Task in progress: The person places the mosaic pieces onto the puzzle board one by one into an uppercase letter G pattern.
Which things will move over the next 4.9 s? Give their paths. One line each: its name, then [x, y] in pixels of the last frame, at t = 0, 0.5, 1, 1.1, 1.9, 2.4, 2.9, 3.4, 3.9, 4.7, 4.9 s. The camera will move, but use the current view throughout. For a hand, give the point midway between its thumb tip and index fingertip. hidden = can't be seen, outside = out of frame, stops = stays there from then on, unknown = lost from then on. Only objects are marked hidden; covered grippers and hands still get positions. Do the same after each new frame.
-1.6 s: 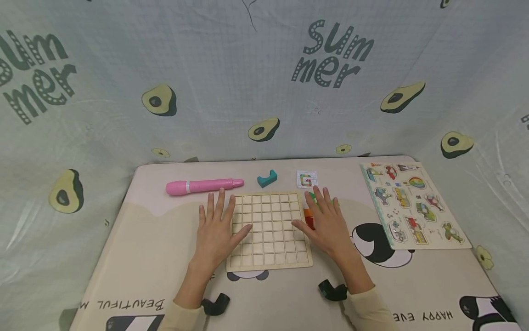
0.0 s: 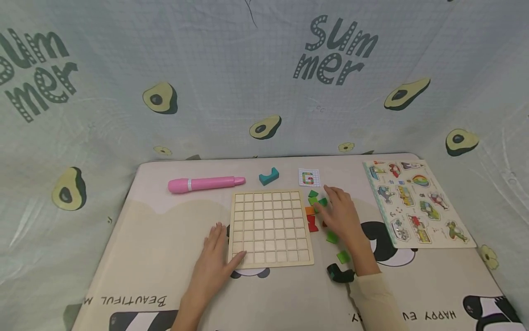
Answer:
dark green quarter-circle tile: [323, 201] [324, 201] [323, 202] [323, 203] [326, 206] [326, 201] [311, 199] [289, 198] [269, 200] [250, 207] [249, 207]
left hand: [230, 240] [234, 250] [235, 254] unknown
right hand: [317, 195] [320, 198] [318, 203] [318, 204] [322, 208] [320, 200] [308, 197] [287, 195] [266, 198] [247, 204] [246, 204]

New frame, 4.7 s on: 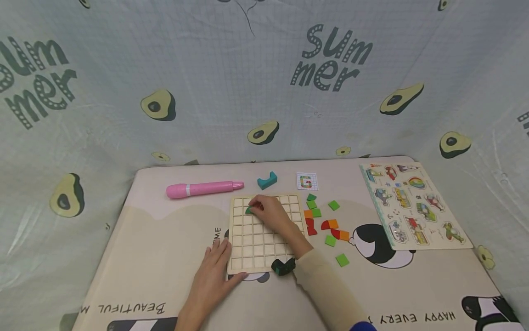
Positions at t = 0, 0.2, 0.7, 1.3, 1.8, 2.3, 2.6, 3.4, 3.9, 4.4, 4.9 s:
light green square tile: [312, 205] [312, 205] [312, 205] [312, 205] [312, 205] [312, 205] [312, 205] [312, 203] [312, 203] [311, 198] [303, 195]
right hand: [246, 207] [244, 207] [244, 208] [249, 207] [264, 209] [276, 204] [288, 200] [307, 200] [308, 202] [308, 201] [302, 195]

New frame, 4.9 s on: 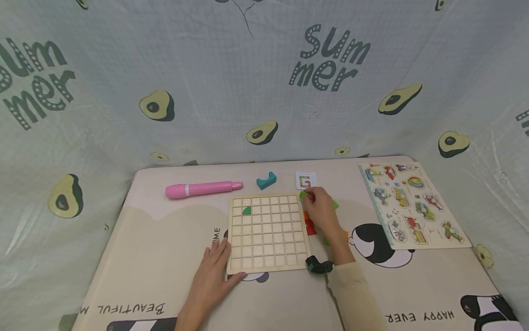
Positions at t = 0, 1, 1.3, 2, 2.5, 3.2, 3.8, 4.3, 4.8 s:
light green square tile: [303, 195] [266, 202] [258, 207] stops
right hand: [301, 195] [264, 201] [256, 205] [253, 208] [255, 206] [276, 205] [295, 209] [304, 215] [307, 216]

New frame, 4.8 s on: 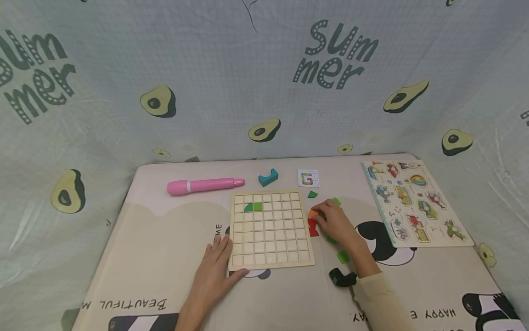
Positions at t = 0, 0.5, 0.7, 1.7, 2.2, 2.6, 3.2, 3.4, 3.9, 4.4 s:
orange square tile: [312, 214] [312, 213] [309, 209] [279, 204] [270, 204] stops
right hand: [309, 214] [308, 213] [306, 209] [276, 202] [267, 202] [264, 204] [265, 204] [269, 202] [287, 198] [304, 194]

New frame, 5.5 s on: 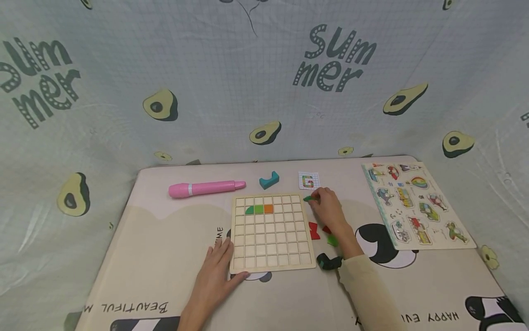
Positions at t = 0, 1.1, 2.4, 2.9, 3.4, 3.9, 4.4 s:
dark green quarter-circle tile: [308, 199] [302, 197] [278, 208] stops
right hand: [308, 199] [299, 197] [273, 207] [272, 208] [272, 208] [276, 206] [285, 208]

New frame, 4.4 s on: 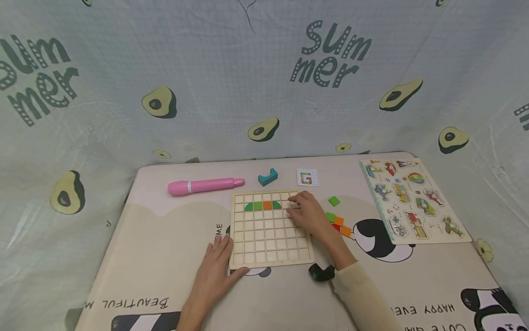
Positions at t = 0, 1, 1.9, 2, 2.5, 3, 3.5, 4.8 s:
light green square tile: [331, 216] [331, 216] [331, 216] [331, 216] [329, 217] [329, 218] [326, 214] [273, 208]
right hand: [284, 205] [311, 212] [322, 217] [324, 217] [326, 217] [326, 218] [323, 213] [270, 207]

